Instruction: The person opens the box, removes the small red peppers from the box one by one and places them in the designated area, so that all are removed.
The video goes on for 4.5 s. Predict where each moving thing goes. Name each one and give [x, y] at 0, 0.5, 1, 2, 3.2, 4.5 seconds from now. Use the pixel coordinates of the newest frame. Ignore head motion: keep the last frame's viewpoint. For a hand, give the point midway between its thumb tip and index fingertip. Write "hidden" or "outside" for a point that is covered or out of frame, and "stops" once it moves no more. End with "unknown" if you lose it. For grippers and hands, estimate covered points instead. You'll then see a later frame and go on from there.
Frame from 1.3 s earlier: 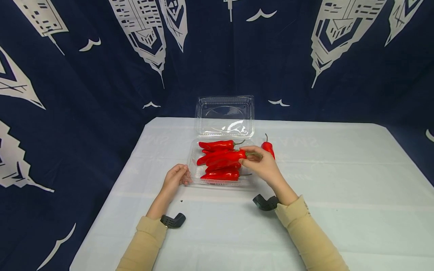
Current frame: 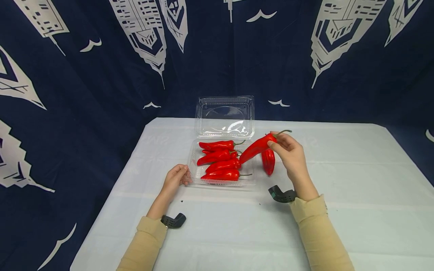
small red pepper: [258, 148] [269, 146] [276, 144] [285, 144] [285, 153] [283, 155]
right hand: [275, 140] [284, 133] [292, 131] [300, 130] [295, 137] [293, 140]

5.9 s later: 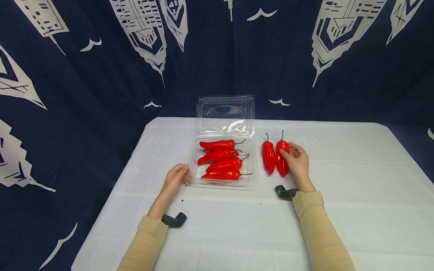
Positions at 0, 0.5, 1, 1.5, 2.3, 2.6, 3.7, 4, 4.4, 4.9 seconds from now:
right hand: [292, 146] [290, 148] [289, 149] [289, 149] [292, 140] [288, 138] [257, 147] [249, 154] [242, 161] [237, 168]

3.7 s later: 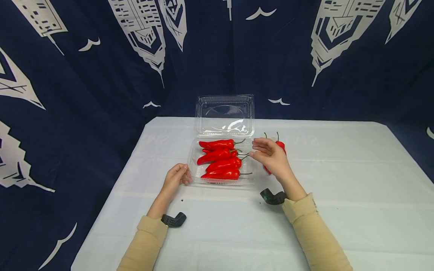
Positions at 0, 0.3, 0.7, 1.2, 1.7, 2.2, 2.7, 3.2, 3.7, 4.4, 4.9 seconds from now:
right hand: [257, 147] [249, 154] [242, 161] [237, 167] [236, 169] stops

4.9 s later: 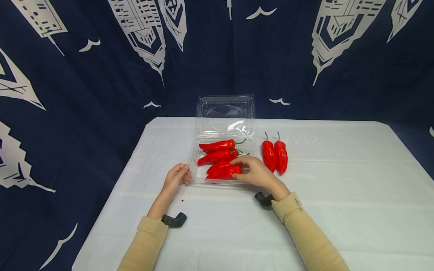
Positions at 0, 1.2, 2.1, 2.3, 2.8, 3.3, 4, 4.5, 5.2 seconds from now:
small red pepper: [225, 173] [230, 171] [237, 159] [241, 157] [251, 149] [260, 143] [272, 138] [280, 136] [293, 134]
right hand: [237, 171] [243, 168] [255, 154] [259, 151] [270, 144] [279, 139] [292, 135] [301, 132] [315, 130]

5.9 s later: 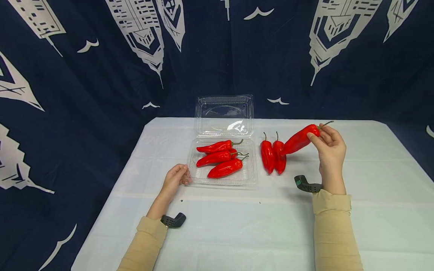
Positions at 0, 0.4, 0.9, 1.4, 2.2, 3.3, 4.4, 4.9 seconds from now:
small red pepper: [301, 139] [302, 142] [301, 146] [299, 148] [297, 148] [294, 154] [292, 157] [292, 157]
right hand: [319, 129] [317, 129] [312, 132] [308, 135] [304, 137] [302, 144] [299, 147] [299, 147]

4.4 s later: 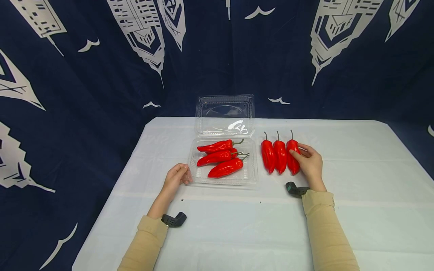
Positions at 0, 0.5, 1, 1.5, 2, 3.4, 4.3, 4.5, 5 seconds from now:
right hand: [300, 147] [300, 147] [301, 146] [305, 145] [309, 139] [279, 137] [252, 151] [247, 154] [240, 159]

